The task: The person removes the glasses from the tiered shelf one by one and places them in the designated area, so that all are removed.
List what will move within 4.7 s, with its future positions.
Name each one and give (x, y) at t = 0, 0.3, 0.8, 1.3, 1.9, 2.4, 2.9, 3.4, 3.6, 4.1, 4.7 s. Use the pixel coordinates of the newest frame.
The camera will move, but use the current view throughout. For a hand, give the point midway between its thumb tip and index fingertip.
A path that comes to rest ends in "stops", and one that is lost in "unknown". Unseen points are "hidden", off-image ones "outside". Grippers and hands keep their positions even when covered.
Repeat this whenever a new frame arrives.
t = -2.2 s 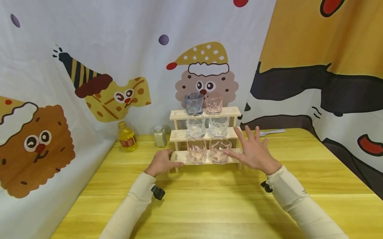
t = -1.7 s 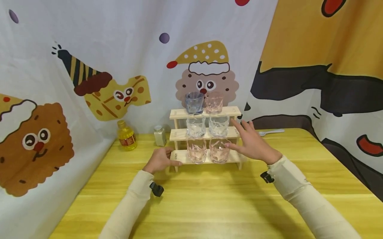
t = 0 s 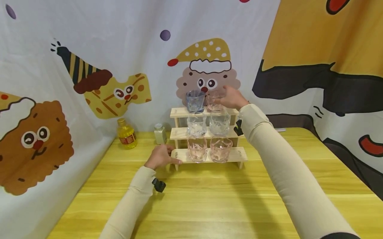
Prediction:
pink glass: (215, 103) (214, 101) (215, 101) (219, 102) (242, 100) (256, 109) (261, 121) (259, 130) (256, 133) (253, 138) (251, 138)
right hand: (220, 93) (216, 95) (215, 95) (218, 94) (247, 91) (261, 99) (264, 113) (263, 124) (260, 127) (255, 132) (253, 132)

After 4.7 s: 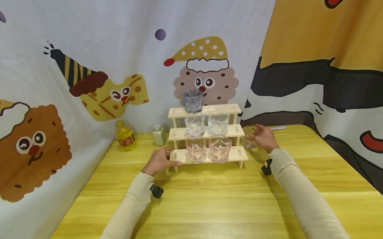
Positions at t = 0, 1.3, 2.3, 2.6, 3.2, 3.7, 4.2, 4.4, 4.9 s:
blue-grey glass: (193, 101) (193, 101) (193, 101) (193, 101) (192, 101) (192, 101) (194, 102) (198, 95) (210, 90)
right hand: (253, 131) (245, 107) (213, 98) (205, 96) (196, 93) (195, 94) (195, 94) (199, 87) (213, 80)

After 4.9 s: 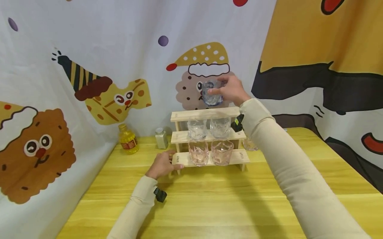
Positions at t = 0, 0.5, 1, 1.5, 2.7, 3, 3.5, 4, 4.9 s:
blue-grey glass: (212, 93) (241, 102) (267, 113) (275, 124) (272, 139) stops
right hand: (214, 84) (245, 92) (271, 104) (281, 116) (277, 133) (277, 134) (276, 132) (277, 134) (233, 121)

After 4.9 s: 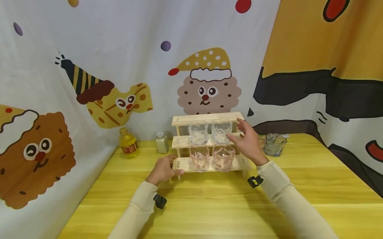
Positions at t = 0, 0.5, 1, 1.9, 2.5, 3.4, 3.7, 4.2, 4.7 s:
clear glass: (221, 133) (221, 131) (221, 131) (228, 129) (235, 129) (253, 137) (260, 141) (275, 149) (285, 154)
right hand: (234, 126) (224, 122) (221, 123) (228, 122) (235, 121) (253, 128) (261, 134) (276, 142) (286, 147)

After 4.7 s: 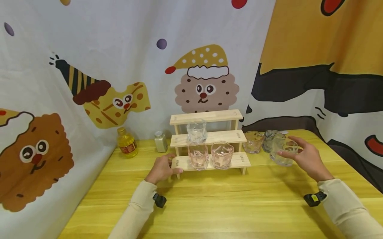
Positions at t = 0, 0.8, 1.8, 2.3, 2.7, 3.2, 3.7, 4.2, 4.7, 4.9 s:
clear glass: (284, 151) (293, 150) (295, 145) stops
right hand: (285, 144) (297, 142) (299, 137) (298, 136) (298, 132) (264, 125) (219, 130) (202, 125) (196, 123) (195, 123)

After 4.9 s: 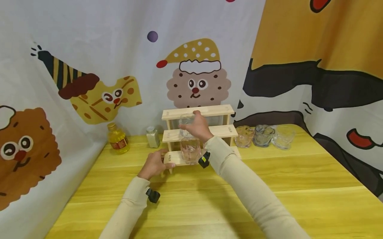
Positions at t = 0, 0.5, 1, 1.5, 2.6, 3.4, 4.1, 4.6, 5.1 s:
clear glass: (187, 126) (187, 125) (193, 118) (210, 119) (249, 130) (254, 144) (250, 150) stops
right hand: (187, 118) (187, 118) (191, 110) (209, 109) (249, 121) (253, 136) (249, 143) stops

